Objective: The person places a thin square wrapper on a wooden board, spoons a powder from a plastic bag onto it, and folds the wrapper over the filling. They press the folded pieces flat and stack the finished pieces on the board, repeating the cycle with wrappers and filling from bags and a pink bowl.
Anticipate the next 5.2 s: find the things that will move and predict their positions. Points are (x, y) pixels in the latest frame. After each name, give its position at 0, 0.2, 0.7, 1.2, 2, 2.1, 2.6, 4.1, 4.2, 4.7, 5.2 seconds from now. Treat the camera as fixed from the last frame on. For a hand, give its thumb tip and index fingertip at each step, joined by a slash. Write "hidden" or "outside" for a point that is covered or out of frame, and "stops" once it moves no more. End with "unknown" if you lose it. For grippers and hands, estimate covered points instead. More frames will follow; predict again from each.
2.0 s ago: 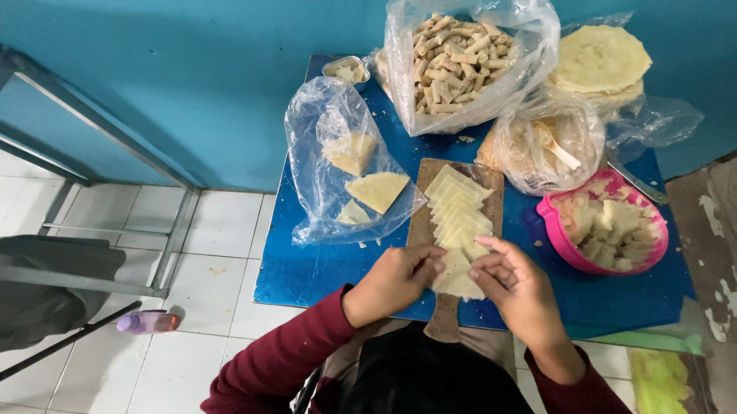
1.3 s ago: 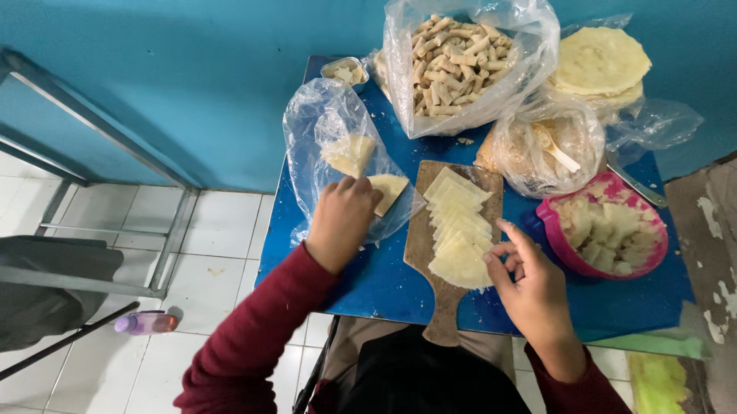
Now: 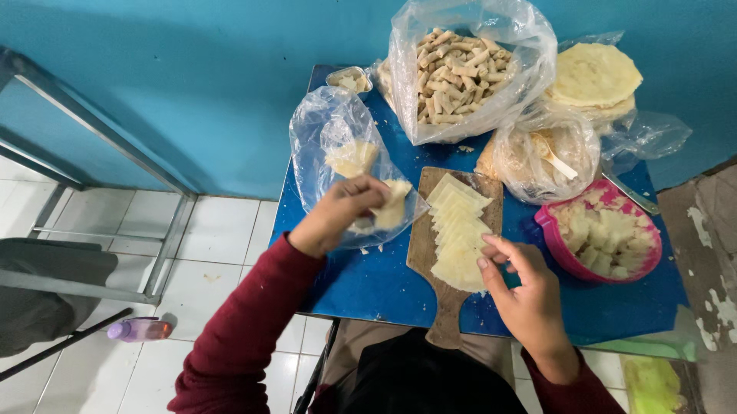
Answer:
thin pale wedge-shaped wrapper: (391, 207) (449, 240) (472, 262) (499, 265) (461, 271) (457, 271) (466, 275) stops
small stack of pale wedge-shaped wrappers: (389, 210) (441, 246) (462, 266) (449, 280) (384, 271) (380, 266) (351, 208) (347, 212) stops
left hand: (381, 198)/(388, 197) (422, 234)/(429, 231) (435, 255)/(444, 257) (431, 280)/(440, 273) (390, 267)/(385, 254) (386, 264)/(379, 249) (387, 237)/(375, 201) (459, 358)/(450, 329) (456, 357)/(447, 328) (496, 410)/(503, 391) outside
right hand: (481, 262)/(487, 238) (458, 270)/(471, 251) (492, 265)/(486, 259) (527, 267)/(518, 259) (472, 278)/(468, 257) (466, 280)/(465, 261) (487, 278)/(508, 257) (565, 272)/(599, 260) (564, 274)/(601, 266) (583, 290)/(609, 273) (578, 283)/(602, 272)

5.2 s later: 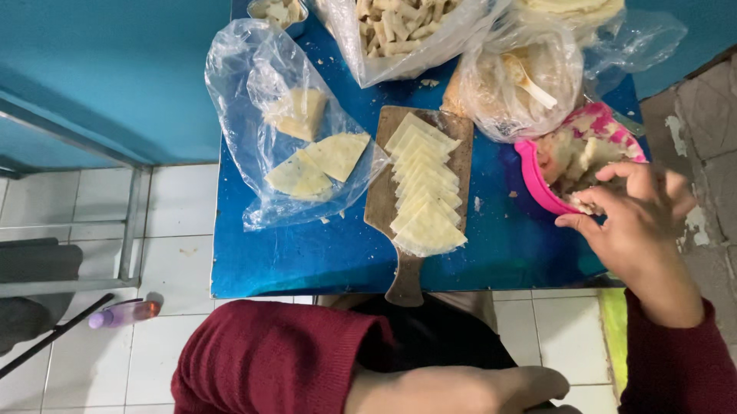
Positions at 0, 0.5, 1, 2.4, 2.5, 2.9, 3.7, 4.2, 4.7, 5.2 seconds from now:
left hand: outside (449, 243)/(462, 203) (429, 217)/(431, 177) (415, 210)/(417, 168) (411, 211)/(412, 166) (412, 213)/(407, 164) (413, 214)/(406, 165) stops
right hand: (557, 222)/(582, 208) (555, 212)/(587, 196) (577, 232)/(596, 195) (550, 202)/(593, 168) (554, 189)/(595, 157) (554, 189)/(549, 165) (484, 220)/(451, 208) (480, 182)/(422, 170) (463, 140)/(425, 117) (454, 145)/(416, 125)

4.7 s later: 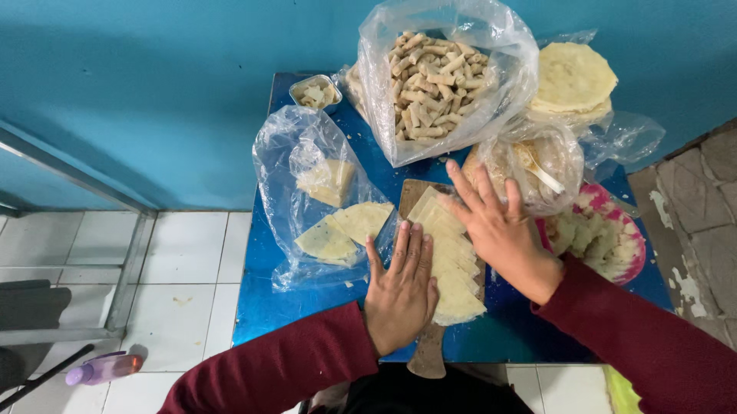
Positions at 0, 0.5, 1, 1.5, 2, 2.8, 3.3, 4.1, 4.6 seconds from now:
right hand: (479, 215)/(444, 191) (471, 218)/(435, 198) (478, 234)/(453, 200) (497, 285)/(450, 243) (515, 273)/(453, 261) (480, 221)/(432, 212) (474, 216)/(431, 199) (476, 220)/(440, 200) (476, 234)/(435, 218)

